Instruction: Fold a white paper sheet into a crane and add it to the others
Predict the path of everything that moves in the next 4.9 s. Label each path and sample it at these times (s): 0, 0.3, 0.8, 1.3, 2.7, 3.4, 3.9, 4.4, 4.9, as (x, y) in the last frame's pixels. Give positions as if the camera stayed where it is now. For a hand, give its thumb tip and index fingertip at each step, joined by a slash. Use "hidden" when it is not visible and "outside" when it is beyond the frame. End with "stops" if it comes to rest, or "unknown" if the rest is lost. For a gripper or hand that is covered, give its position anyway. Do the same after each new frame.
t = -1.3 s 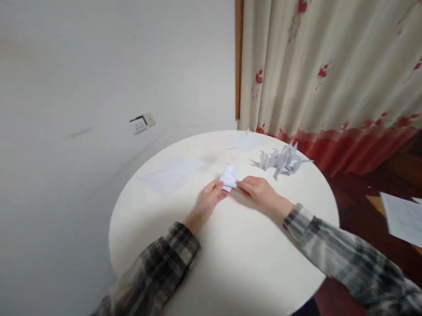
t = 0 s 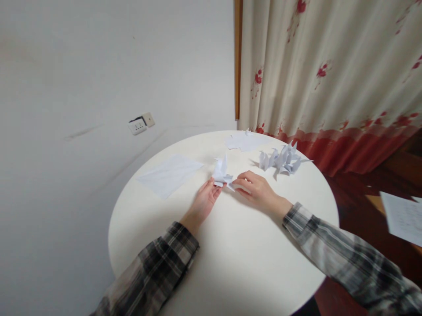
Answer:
white paper crane: (221, 175) (222, 174) (228, 177) stops
left hand: (215, 179)/(219, 177) (216, 179)/(219, 178) (220, 181)/(223, 179) (222, 183)/(223, 185) (221, 182)/(222, 182) (220, 182)/(221, 182) (223, 183)/(224, 183) (222, 182)/(221, 186) (220, 181)/(219, 185)
right hand: (239, 189)/(233, 186) (238, 190)/(231, 189) (242, 184)/(241, 186) (241, 184)/(244, 185) (243, 183)/(242, 186) (242, 185)/(240, 185) (242, 186)/(237, 186) (240, 185)/(242, 188) (237, 186)/(237, 189)

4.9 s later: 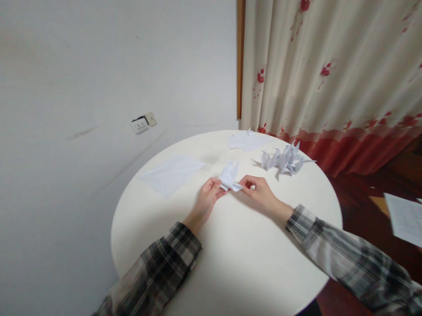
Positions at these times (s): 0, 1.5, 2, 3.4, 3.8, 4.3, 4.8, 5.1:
white paper crane: (229, 177) (226, 175) (225, 175) (239, 185) (245, 188) (248, 190) (253, 196) (254, 201)
left hand: (221, 181)/(221, 185) (220, 180)/(220, 183) (219, 179)/(219, 183) (231, 191)/(233, 191) (235, 197)/(240, 189) (237, 199)/(244, 191) (238, 205)/(247, 194) (240, 209)/(249, 199)
right hand: (239, 186)/(239, 189) (243, 187)/(239, 183) (240, 182)/(240, 174) (239, 184)/(238, 184) (241, 181)/(244, 184) (241, 180)/(246, 184) (244, 186)/(248, 189) (246, 192)/(252, 193)

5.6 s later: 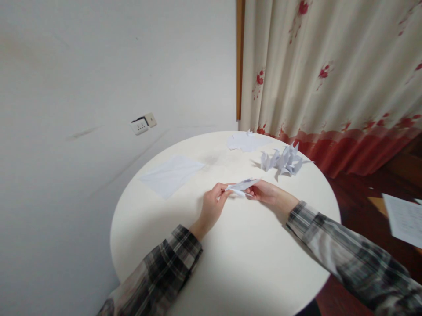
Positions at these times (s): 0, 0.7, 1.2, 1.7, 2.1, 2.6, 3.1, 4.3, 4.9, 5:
white paper crane: (241, 187) (229, 177) (229, 176) (229, 176) (229, 176) (228, 173) (238, 180) (235, 189) stops
left hand: (231, 191)/(232, 190) (222, 181)/(221, 186) (225, 182)/(226, 186) (224, 183)/(227, 182) (224, 184)/(226, 183) (225, 184)/(228, 183) (233, 191)/(235, 189) (230, 188)/(226, 188) (227, 184)/(225, 182) (227, 184)/(225, 182)
right hand: (244, 185)/(246, 187) (240, 186)/(242, 190) (241, 183)/(245, 188) (242, 183)/(244, 188) (241, 183)/(242, 188) (248, 174)/(245, 180) (243, 181)/(242, 181) stops

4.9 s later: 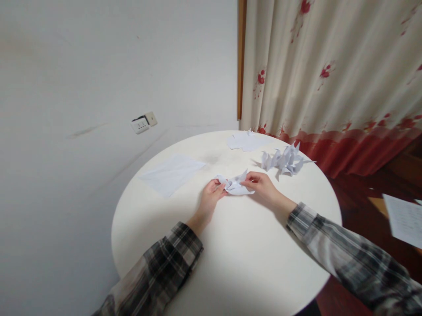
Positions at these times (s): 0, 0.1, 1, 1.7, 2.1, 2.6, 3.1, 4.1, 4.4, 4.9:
left hand: (227, 184)/(226, 182) (227, 183)/(226, 182) (229, 184)/(228, 185) (231, 185)/(229, 186) (238, 194)/(230, 185) (234, 191)/(227, 186) (235, 189)/(228, 187) (231, 184)/(226, 186) stops

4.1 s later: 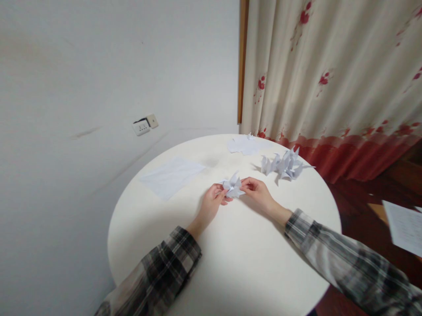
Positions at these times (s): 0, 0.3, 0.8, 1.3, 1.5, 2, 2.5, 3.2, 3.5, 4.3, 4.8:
white paper crane: (233, 187) (231, 185) (234, 188) (272, 173) (278, 172) stops
white square paper sheet: (171, 176) (171, 176) (171, 176) (171, 176) (171, 176) (171, 176) (171, 176) (170, 176) (185, 176) (227, 205) (228, 203)
left hand: (230, 189)/(226, 190) (228, 187)/(223, 189) (230, 189)/(225, 190) (227, 190)/(225, 187) (227, 190)/(226, 187) (225, 194)/(225, 188) (213, 188)/(213, 178) (185, 180)/(188, 176) (199, 184)/(204, 181) (239, 205)/(237, 207) (230, 197)/(226, 181)
right hand: (239, 189)/(241, 189) (239, 189)/(241, 187) (241, 190)/(242, 192) (278, 176)/(276, 177) (284, 176)/(283, 179) (295, 178)/(294, 176) (245, 189)/(237, 180) (235, 187)/(234, 177) (239, 180)/(236, 172) (229, 201)/(222, 188) (227, 194)/(224, 180)

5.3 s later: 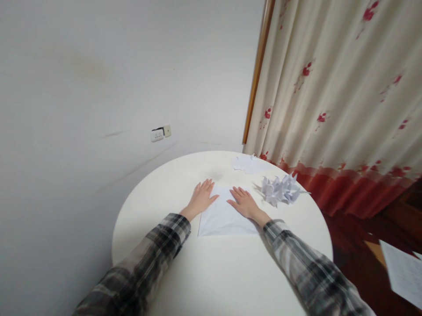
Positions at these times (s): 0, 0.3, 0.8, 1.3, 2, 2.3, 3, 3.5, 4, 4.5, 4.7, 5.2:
white square paper sheet: (226, 211) (226, 207) (225, 205) (226, 204) (227, 197) (227, 190) (228, 192) (228, 193) (227, 192) (228, 190) (228, 189) (228, 195)
left hand: (217, 195)/(215, 183) (235, 210)/(233, 194) (226, 204)/(228, 196) (212, 191)/(204, 181) unknown
right hand: (229, 201)/(230, 191) (240, 194)/(234, 185) (225, 207)/(225, 194) (236, 201)/(239, 191) (238, 196)/(244, 185) unknown

